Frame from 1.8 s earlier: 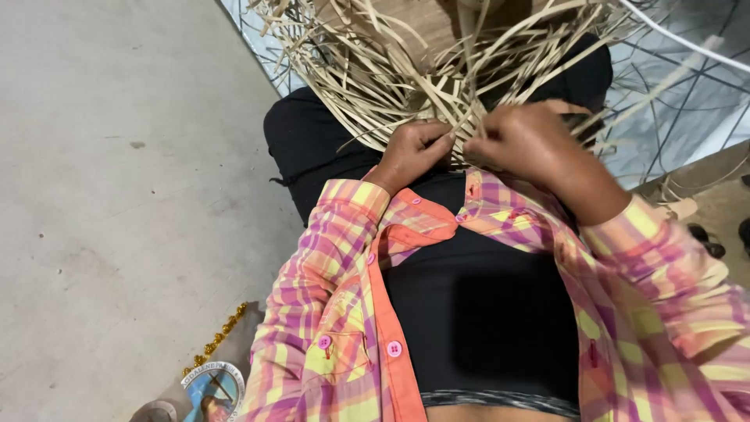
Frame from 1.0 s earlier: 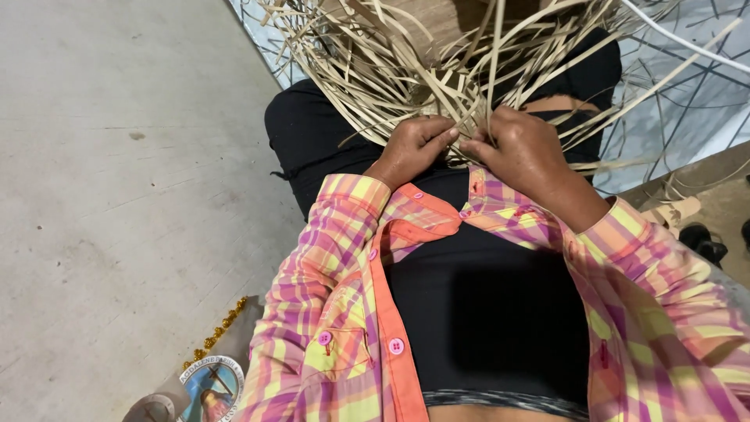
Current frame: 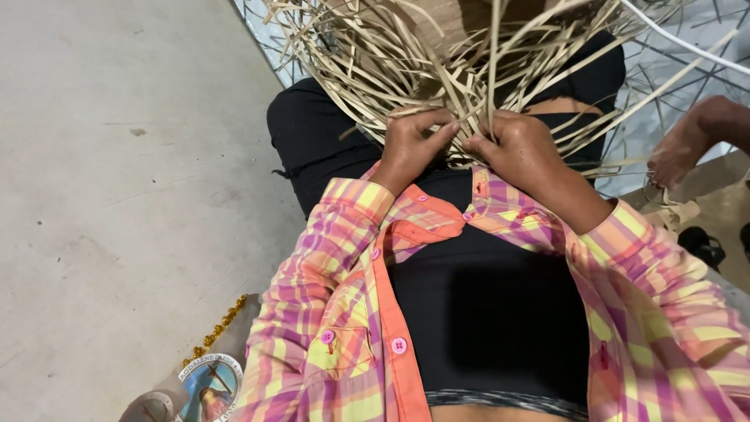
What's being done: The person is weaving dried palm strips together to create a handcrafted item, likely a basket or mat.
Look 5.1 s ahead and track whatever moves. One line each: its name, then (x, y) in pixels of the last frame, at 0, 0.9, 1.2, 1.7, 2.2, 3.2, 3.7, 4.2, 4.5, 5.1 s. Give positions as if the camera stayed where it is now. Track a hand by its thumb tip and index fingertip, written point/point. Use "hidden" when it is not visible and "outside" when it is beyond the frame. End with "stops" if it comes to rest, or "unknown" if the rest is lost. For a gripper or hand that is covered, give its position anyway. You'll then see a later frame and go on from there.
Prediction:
left hand: (461, 124)/(458, 116) (448, 123)/(450, 118) (446, 128)/(447, 111) (442, 122)/(443, 116) (441, 119)/(442, 110) (459, 115)/(466, 101) (452, 125)/(452, 113) (450, 122)/(457, 116) (445, 121)/(451, 113) (455, 135)/(461, 124)
right hand: (466, 145)/(481, 141) (467, 133)/(480, 130) (460, 154)/(462, 150) (623, 214)/(631, 172) (481, 137)/(481, 138) (467, 129)/(468, 127) (470, 138)/(471, 133) (471, 139)/(468, 135) (474, 135)/(471, 134) (462, 117)/(457, 122)

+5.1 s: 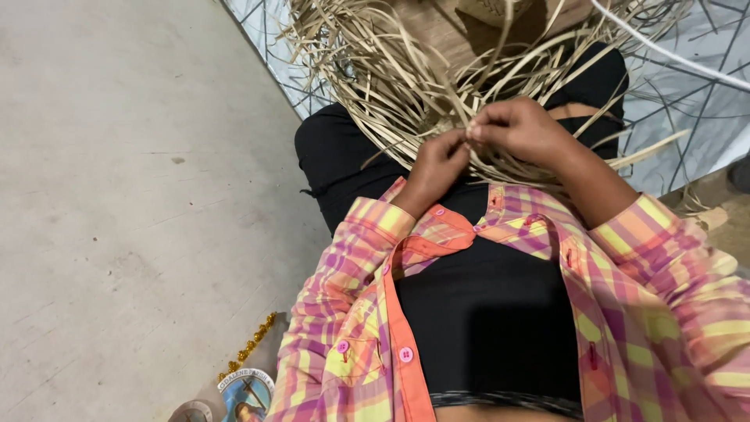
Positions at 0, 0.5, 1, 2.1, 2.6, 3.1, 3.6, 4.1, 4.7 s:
partly woven palm-strip basket: (455, 115) (462, 123) (452, 117) (455, 116) (463, 129) (448, 118) (459, 122) (443, 116) (448, 116)
left hand: (469, 149)/(474, 138) (456, 140)/(457, 146) (463, 143)/(463, 147) (464, 143)/(462, 142) (463, 142)/(458, 149) (458, 151)/(455, 148) (459, 141)/(457, 150) (461, 148)/(459, 145) (453, 132)/(454, 137)
right hand: (474, 131)/(470, 136) (452, 98)/(462, 88) (465, 118)/(465, 113) (471, 137)/(472, 142) (453, 107)/(424, 107) (467, 135)/(464, 137) (441, 29)/(429, 12) (460, 125)/(461, 123) (469, 164)/(470, 154)

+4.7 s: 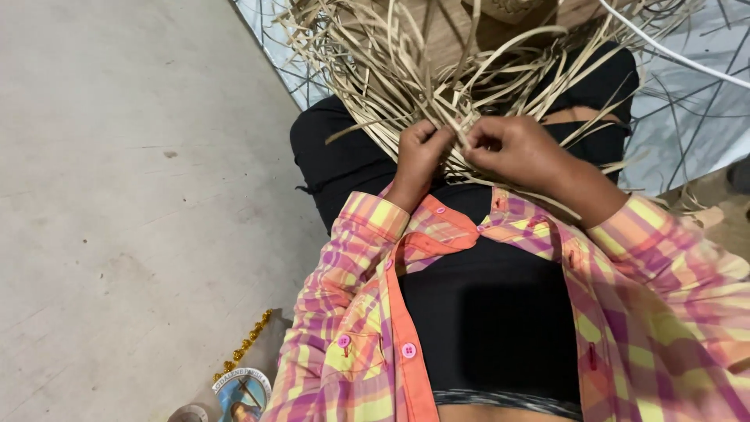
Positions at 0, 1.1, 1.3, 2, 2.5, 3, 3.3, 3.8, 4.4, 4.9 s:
partly woven palm-strip basket: (450, 110) (453, 117) (453, 118) (448, 115) (456, 122) (462, 120) (462, 121) (456, 117) (461, 118) (453, 120)
left hand: (455, 127)/(456, 132) (459, 140)/(461, 134) (474, 145)/(465, 141) (465, 146)/(463, 130) (460, 140)/(458, 141) (459, 131)/(462, 136) (462, 132)/(465, 138) (465, 134)/(463, 130) (456, 131)/(459, 133) (461, 137)/(460, 142)
right hand: (470, 160)/(471, 150) (480, 152)/(477, 152) (474, 127)/(474, 134) (462, 127)/(467, 121) (490, 142)/(496, 142) (500, 136)/(510, 142) (480, 154)/(482, 162) (471, 162)/(487, 176) (484, 156)/(490, 165) (476, 140)/(478, 133)

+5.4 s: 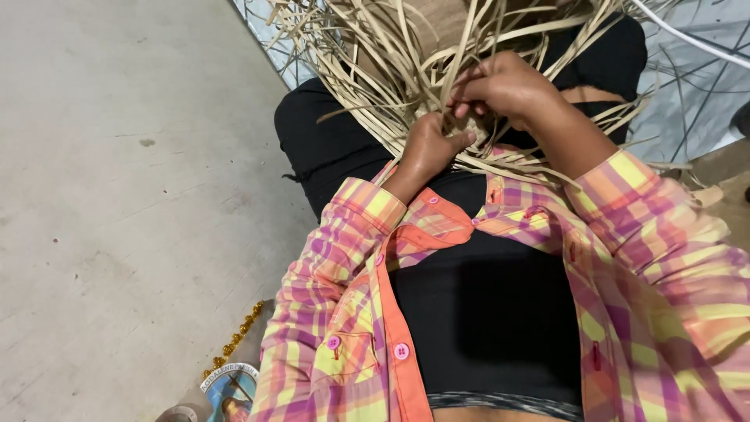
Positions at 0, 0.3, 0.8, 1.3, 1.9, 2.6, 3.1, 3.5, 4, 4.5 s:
left hand: (470, 139)/(459, 136) (468, 131)/(455, 141) (453, 121)/(449, 122) (448, 117)/(449, 101) (448, 117)/(444, 91) (461, 120)/(456, 126) (451, 109)/(449, 114) (456, 114)/(455, 111) (466, 128)/(463, 128) (454, 117)/(452, 122)
right hand: (460, 94)/(455, 98) (454, 88)/(449, 93) (469, 92)/(461, 83) (473, 98)/(463, 90) (474, 102)/(478, 93) (456, 95)/(453, 85) (476, 121)/(472, 113) (475, 96)/(474, 76) (450, 98)/(449, 84) (501, 19)/(517, 5)

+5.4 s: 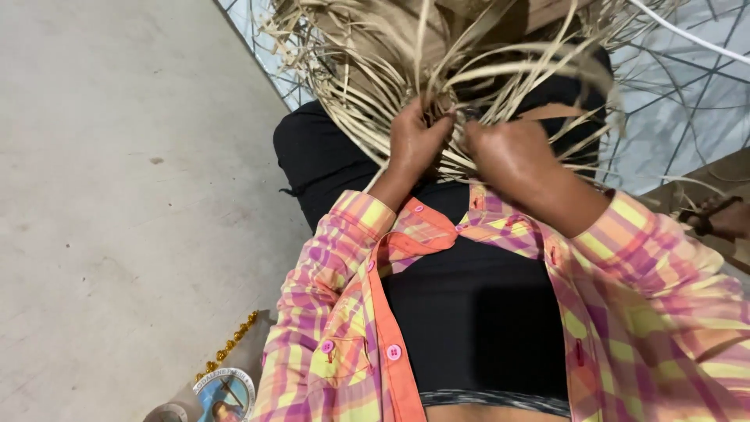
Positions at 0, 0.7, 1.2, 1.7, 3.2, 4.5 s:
partly woven palm-strip basket: (443, 105) (426, 129) (441, 115) (440, 116) (440, 122) (434, 129)
left hand: (453, 117)/(445, 108) (358, 91)/(352, 84) (450, 106)/(439, 96) (438, 106)/(412, 97) (439, 108)/(432, 113) (434, 127)/(431, 110)
right hand: (467, 142)/(477, 141) (440, 166)/(459, 168) (449, 151)/(466, 159) (438, 156)/(459, 161) (413, 190)/(420, 188) (421, 99)/(421, 101)

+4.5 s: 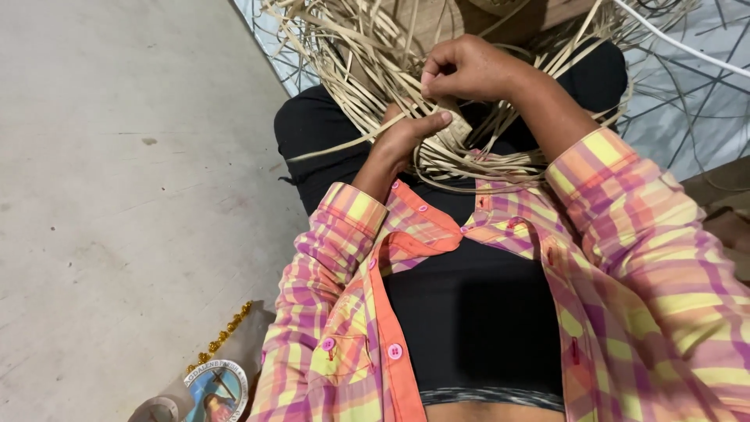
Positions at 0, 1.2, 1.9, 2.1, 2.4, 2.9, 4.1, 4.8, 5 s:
partly woven palm-strip basket: (441, 122) (450, 110) (429, 113) (423, 107) (429, 104) (443, 108) (430, 112) (420, 122) (420, 124)
left hand: (442, 120)/(439, 102) (460, 103)/(454, 102) (408, 138)/(412, 134) (403, 145)/(399, 145) (256, 111)/(253, 106) (430, 118)/(430, 119) (430, 140)/(416, 140) (342, 127)/(340, 131) (355, 126)/(354, 116)
right hand: (430, 90)/(431, 92) (455, 129)/(465, 105) (446, 100)/(438, 95) (453, 94)/(454, 91) (493, 73)/(496, 71) (476, 123)/(473, 120) (449, 127)/(454, 121) stops

